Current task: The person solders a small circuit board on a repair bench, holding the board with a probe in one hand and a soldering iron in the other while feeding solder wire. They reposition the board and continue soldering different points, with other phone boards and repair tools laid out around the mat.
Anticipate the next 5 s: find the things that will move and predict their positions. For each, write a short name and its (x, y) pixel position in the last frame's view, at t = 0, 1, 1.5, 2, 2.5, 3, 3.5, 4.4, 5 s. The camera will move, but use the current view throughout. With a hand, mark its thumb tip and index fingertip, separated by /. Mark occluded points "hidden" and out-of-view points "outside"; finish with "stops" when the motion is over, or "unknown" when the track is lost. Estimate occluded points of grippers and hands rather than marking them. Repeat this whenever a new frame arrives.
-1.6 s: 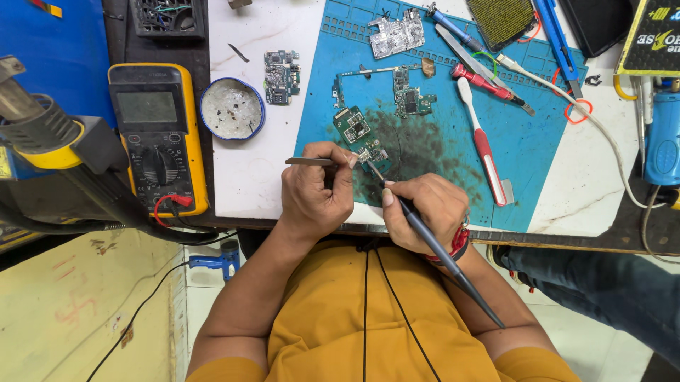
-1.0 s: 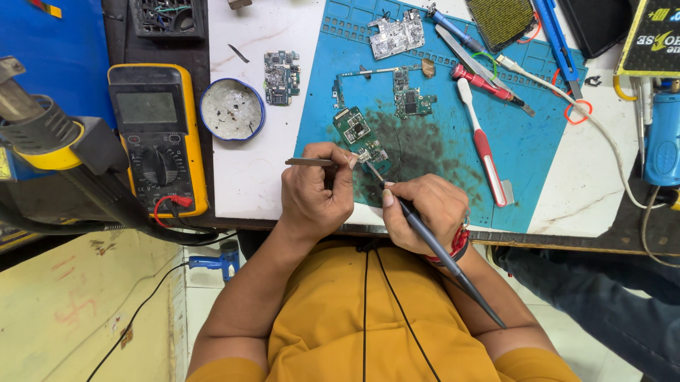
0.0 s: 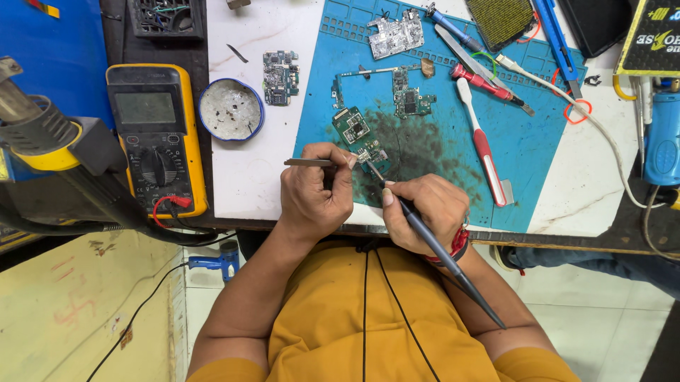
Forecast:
dark-handled soldering iron: (423, 230) (396, 184) (393, 179) (385, 176) (393, 178) (394, 180) (418, 197) (423, 209) (421, 210)
metal tweezers (probe): (317, 162) (302, 153) (288, 149) (298, 145) (301, 147) (305, 154) (303, 151) (309, 158) (306, 157)
left hand: (350, 158)/(339, 157) (335, 148)/(319, 143) (325, 143)/(307, 139) (329, 140)/(315, 134) (334, 144)/(322, 137) (337, 152)/(325, 145) (339, 147)/(327, 140) (343, 149)/(333, 147) (342, 148)/(331, 145)
right hand: (391, 190)/(395, 189) (364, 177)/(385, 140) (375, 163)/(382, 137) (371, 157)/(372, 133) (389, 162)/(383, 137) (391, 167)/(381, 137) (386, 164)/(398, 135) (394, 177)/(397, 174) (391, 177)/(391, 170)

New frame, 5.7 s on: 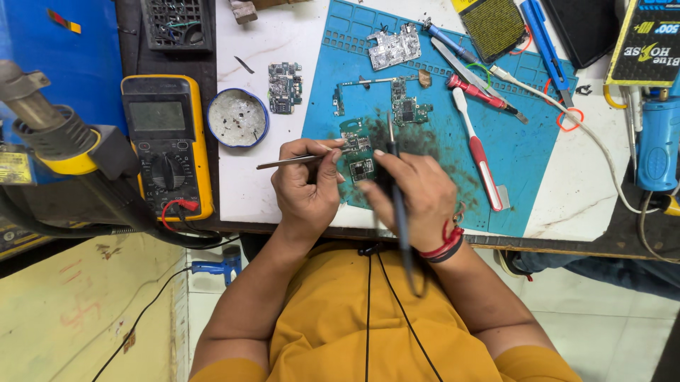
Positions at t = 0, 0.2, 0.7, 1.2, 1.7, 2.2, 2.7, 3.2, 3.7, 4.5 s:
dark-handled soldering iron: (397, 193) (387, 188) (403, 188) (421, 202) (425, 213) (415, 212) stops
right hand: (363, 184)/(380, 153) (360, 183)/(371, 147) (377, 175)/(402, 141) (386, 178)/(400, 157) (393, 184)/(399, 180) (382, 184)/(387, 177) stops

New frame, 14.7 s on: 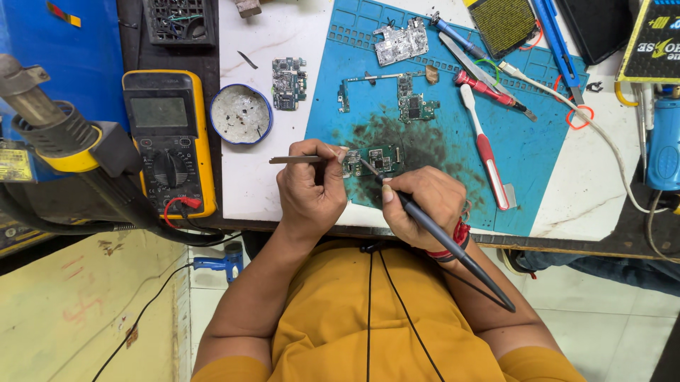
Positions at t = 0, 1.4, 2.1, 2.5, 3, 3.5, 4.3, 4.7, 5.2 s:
small green circuit board: (372, 160) (372, 160) (372, 160) (372, 160) (372, 160) (372, 160) (367, 161) (363, 146) (370, 147)
dark-handled soldering iron: (422, 219) (420, 218) (422, 218) (423, 218) (422, 217) (420, 218) (419, 207) (395, 174) (429, 170)
metal tweezers (probe): (307, 159) (311, 159) (308, 160) (308, 159) (308, 159) (308, 159) (310, 152) (304, 142) (298, 166)
left hand: (340, 154)/(327, 150) (343, 155)/(330, 151) (341, 154)/(328, 152) (341, 153)/(328, 152) (342, 154)/(328, 151) (342, 153)/(328, 150) (341, 147)/(328, 145) (334, 136)/(318, 133) (328, 163)/(323, 151)
right hand: (388, 186)/(392, 185) (387, 185)/(393, 186) (388, 186)/(394, 184) (388, 186)/(394, 184) (387, 184)/(393, 182) (388, 185)/(392, 184) (389, 168)/(389, 153) (374, 160)/(385, 131) (409, 142)/(425, 118)

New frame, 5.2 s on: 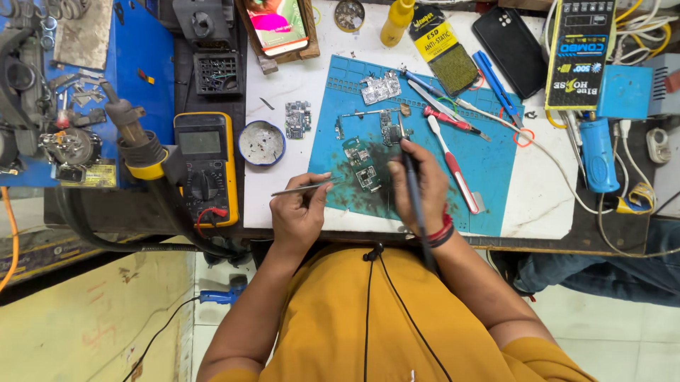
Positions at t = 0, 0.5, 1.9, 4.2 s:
dark-handled soldering iron: (412, 186) (427, 199) (424, 202) (404, 55)
metal tweezers (probe): (303, 188) (315, 156) (324, 160) (325, 151)
left hand: (328, 184)/(324, 175) (340, 155)/(332, 152) (348, 160)/(340, 156) (349, 154)/(339, 152)
right hand: (394, 163)/(406, 144) (391, 174)/(394, 171) (388, 178)/(391, 177) outside

